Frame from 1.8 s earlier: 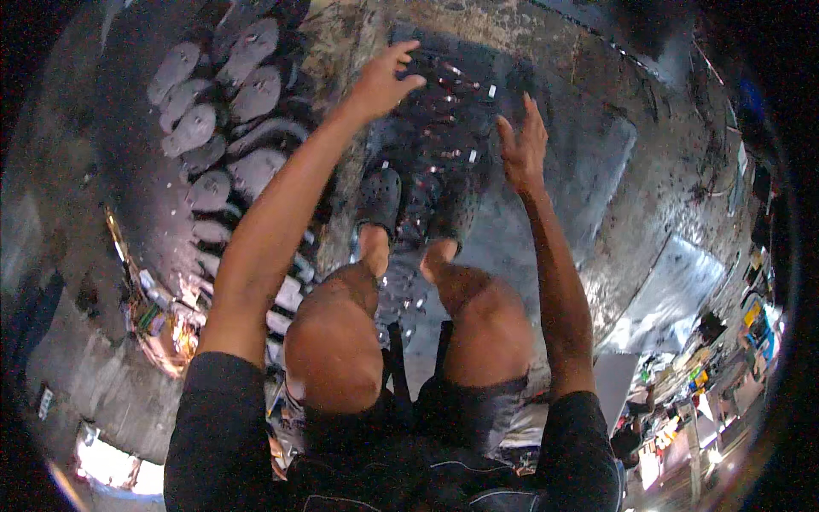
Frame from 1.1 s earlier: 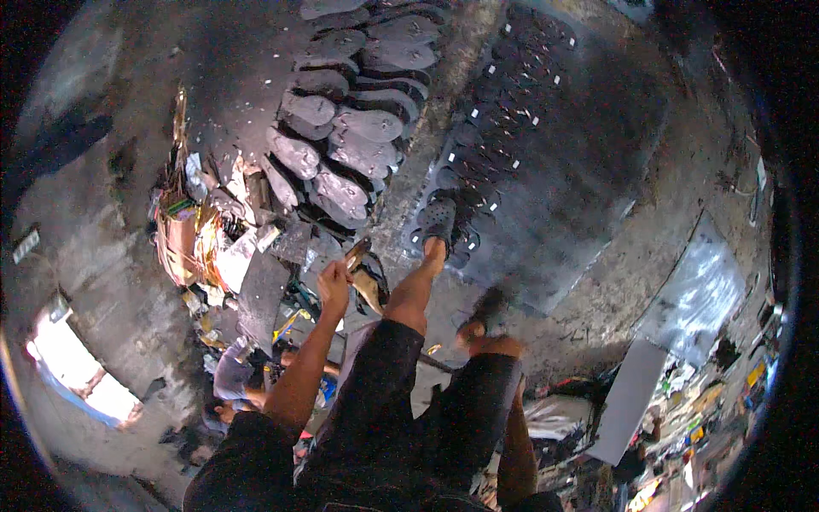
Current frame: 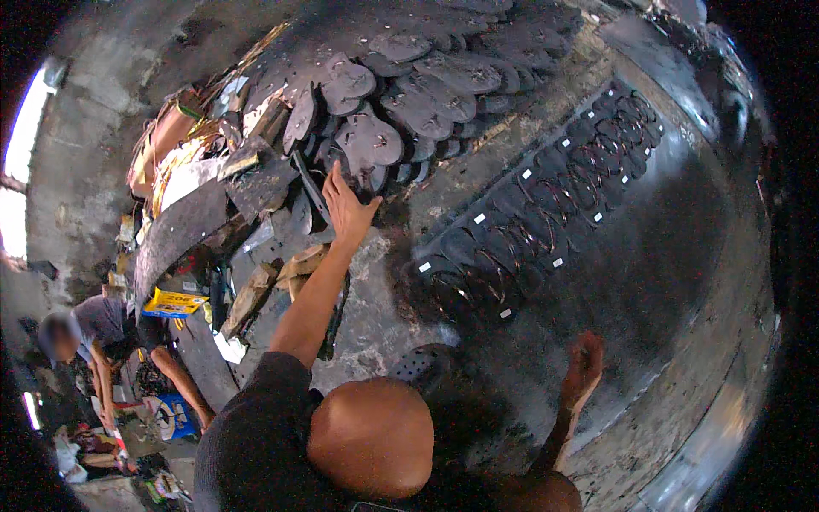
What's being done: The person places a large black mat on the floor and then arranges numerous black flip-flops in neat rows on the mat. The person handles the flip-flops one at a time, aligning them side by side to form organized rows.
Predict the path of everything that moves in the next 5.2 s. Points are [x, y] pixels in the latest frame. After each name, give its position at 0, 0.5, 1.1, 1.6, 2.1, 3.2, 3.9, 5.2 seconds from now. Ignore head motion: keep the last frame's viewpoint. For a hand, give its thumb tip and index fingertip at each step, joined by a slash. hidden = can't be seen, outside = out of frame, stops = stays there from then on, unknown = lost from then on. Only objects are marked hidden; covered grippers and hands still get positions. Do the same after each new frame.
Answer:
black flip-flop: [308, 187] [299, 185] [377, 270] [364, 269] [395, 282] stops
black flip-flop: [317, 187] [309, 184] [398, 265] [394, 282] [445, 304] [562, 189] [648, 335] [643, 359]
black flip-flop: hidden hidden hidden hidden hidden [318, 155] [530, 377] [517, 378]
left hand: [377, 196]/[339, 160] [322, 215]/[296, 201] [403, 340]/[413, 314] [351, 316]/[336, 283] [362, 301]/[357, 278] [301, 199]/[291, 180] [500, 340]/[505, 319] [488, 337]/[495, 324]
right hand: [577, 350]/[587, 336] [549, 371]/[557, 358] [490, 351]/[497, 336] [385, 332]/[401, 299] [461, 337]/[466, 318] [588, 260]/[596, 236] [557, 397]/[566, 383] [636, 362]/[646, 344]

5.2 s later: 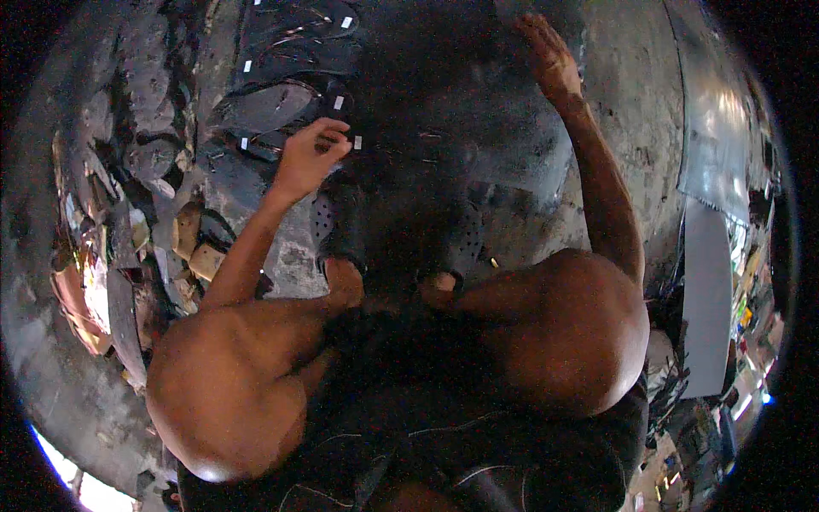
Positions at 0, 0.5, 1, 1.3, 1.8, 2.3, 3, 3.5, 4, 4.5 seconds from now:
black flip-flop: [243, 187] [243, 187] [243, 187] [243, 187] [243, 187] [262, 175] [304, 173] stops
black flip-flop: [527, 32] [401, 105] [403, 105] stops
black flip-flop: hidden hidden hidden hidden hidden hidden [127, 83] [126, 82] outside outside
black flip-flop: hidden hidden hidden hidden hidden hidden [129, 56] [134, 58] outside [562, 44]
left hand: [343, 144]/[341, 128] [365, 100]/[363, 79] [367, 103]/[344, 90] [363, 110]/[345, 99] [284, 210]/[275, 175] [303, 208]/[300, 175] [159, 64]/[126, 65] [153, 57]/[127, 40] [276, 55]/[308, 9] outside
right hand: [532, 46]/[523, 22] [482, 104]/[478, 94] [463, 118]/[470, 102] [462, 127]/[470, 103] [538, 122]/[558, 110] [496, 112]/[502, 94] [507, 97]/[513, 79] [497, 118]/[507, 103] [379, 8]/[377, 12] [562, 72]/[581, 64]

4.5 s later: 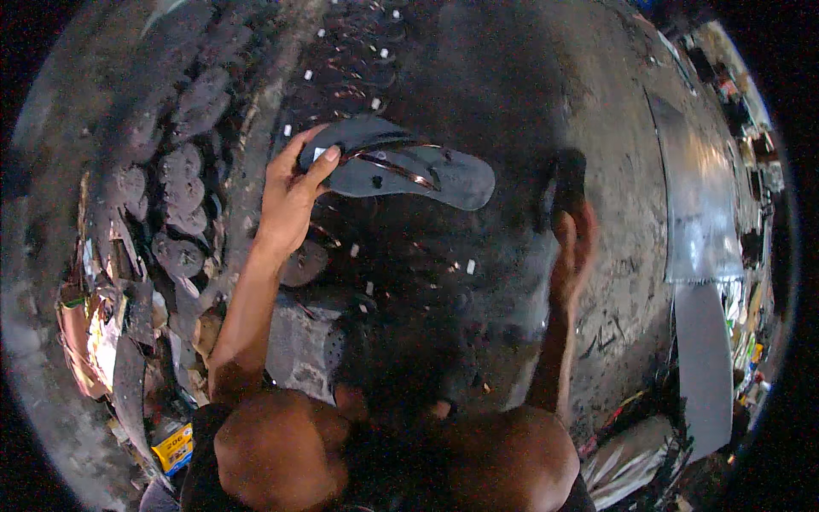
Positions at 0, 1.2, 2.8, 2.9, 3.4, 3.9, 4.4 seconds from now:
black flip-flop: [297, 262] [297, 262] [297, 262] [297, 262] [297, 262] [273, 183] [278, 205]
black flip-flop: [399, 164] [443, 224] [438, 218] stops
black flip-flop: [567, 188] [577, 204] [443, 185] [441, 185] stops
left hand: [341, 146]/[337, 128] [389, 209]/[377, 204] [393, 172]/[377, 169] [391, 173]/[376, 171] [319, 251]/[303, 216] [278, 182]/[270, 175] [164, 176]/[150, 176]
right hand: [564, 221]/[583, 207] [482, 234]/[502, 210] [482, 193]/[490, 175] [480, 195]/[489, 176] [519, 233]/[524, 217] [435, 258]/[430, 245] [506, 242]/[517, 219]

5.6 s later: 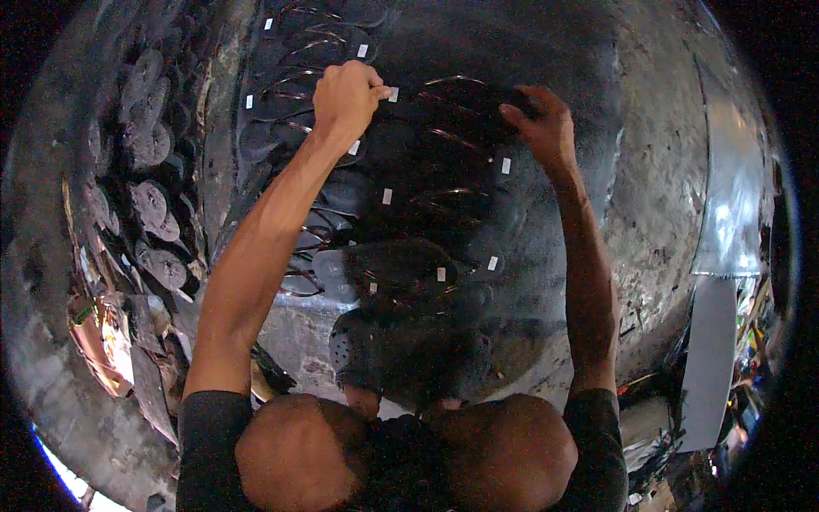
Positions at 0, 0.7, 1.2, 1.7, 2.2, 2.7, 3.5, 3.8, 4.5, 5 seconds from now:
black flip-flop: [384, 265] [384, 265] [385, 268] [435, 50] [447, 59] [447, 82] stops
black flip-flop: hidden hidden hidden hidden hidden [125, 172] [135, 102] outside [460, 32] [455, 34]
left hand: [388, 90]/[377, 88] [356, 284]/[359, 202] [353, 310]/[349, 254] [368, 37]/[347, 24] [395, 50]/[374, 43] [265, 193]/[235, 161] [125, 98]/[108, 102] unknown
right hand: [502, 108]/[517, 87] [447, 238]/[456, 219] [405, 290]/[420, 230] [515, 61]/[517, 48] [505, 71]/[515, 54] [623, 113]/[639, 90] [578, 107]/[582, 88] outside [507, 43]/[518, 34] [521, 49]/[544, 27]

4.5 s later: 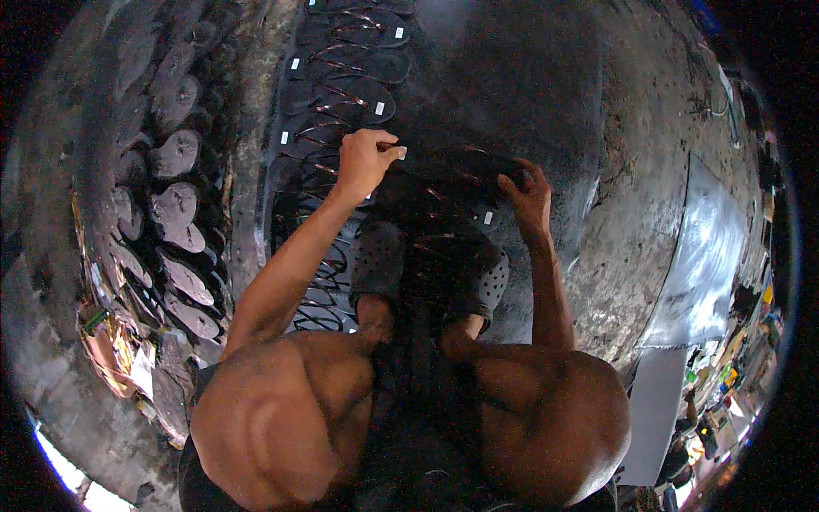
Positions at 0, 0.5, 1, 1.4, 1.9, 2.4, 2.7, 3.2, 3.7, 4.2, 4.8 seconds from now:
black flip-flop: [287, 224] [287, 224] [312, 180] [460, 86] [460, 118] [464, 126] stops
black flip-flop: hidden hidden hidden hidden hidden [171, 102] [167, 103] [461, 29] [478, 85] [471, 87] [471, 87]
left hand: [406, 153]/[393, 143] [394, 164]/[384, 154] [322, 153]/[322, 123] [418, 89]/[398, 66] [415, 110]/[399, 97] [377, 78]/[365, 57] [183, 63]/[162, 62] [412, 17]/[397, 1] [420, 75]/[412, 66] [364, 34]/[343, 16] [262, 60]/[253, 49]
right hand: [501, 176]/[514, 160] [513, 176]/[540, 155] [432, 125]/[427, 96] [534, 93]/[530, 85] [511, 142]/[519, 130] [560, 144]/[577, 125] [575, 123]/[587, 109] [523, 52]/[517, 43] [516, 99]/[525, 87] [544, 103]/[575, 89] [566, 133]/[583, 123]

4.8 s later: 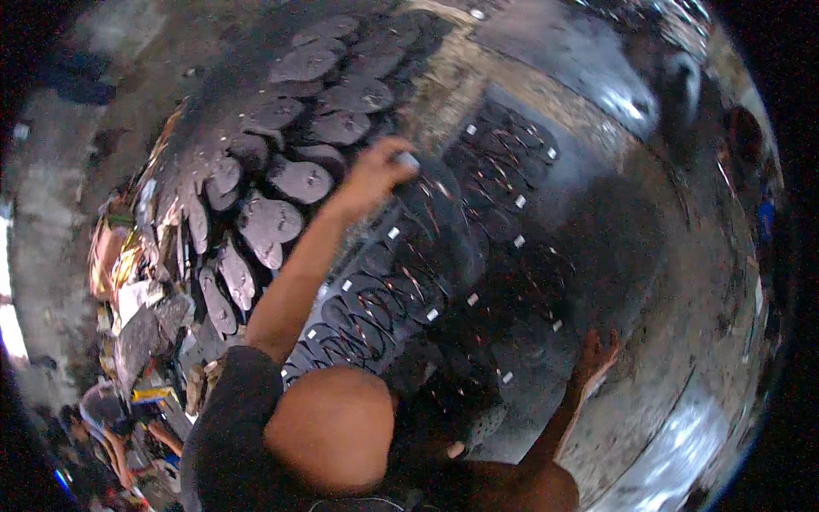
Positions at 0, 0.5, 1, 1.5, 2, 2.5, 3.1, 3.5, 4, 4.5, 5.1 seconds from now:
black flip-flop: [442, 215] [426, 266] [426, 266] [426, 266] [426, 266] [426, 266] [590, 181] [573, 213] [564, 215] [574, 206] [574, 206]
black flip-flop: [320, 160] [277, 186] [538, 226] [584, 223] [555, 236] stops
black flip-flop: hidden hidden hidden hidden hidden hidden hidden hidden hidden [299, 160] [266, 210]
left hand: [413, 170]/[408, 152] [292, 205]/[276, 186] [549, 206]/[560, 197] [550, 197]/[545, 194] [522, 208]/[513, 200] [489, 174]/[470, 161] [574, 139]/[560, 118] [540, 185]/[531, 175] [524, 180]/[517, 185] [363, 154]/[343, 122] [252, 214]/[232, 202]
right hand: [594, 331]/[611, 326] [594, 341]/[612, 333] [574, 250]/[592, 208] [620, 254]/[626, 238] [583, 263]/[593, 253] [610, 287]/[635, 281] [628, 219]/[621, 206] [597, 227]/[604, 219] [584, 230]/[597, 220] [629, 332]/[643, 328] [603, 312]/[619, 301]

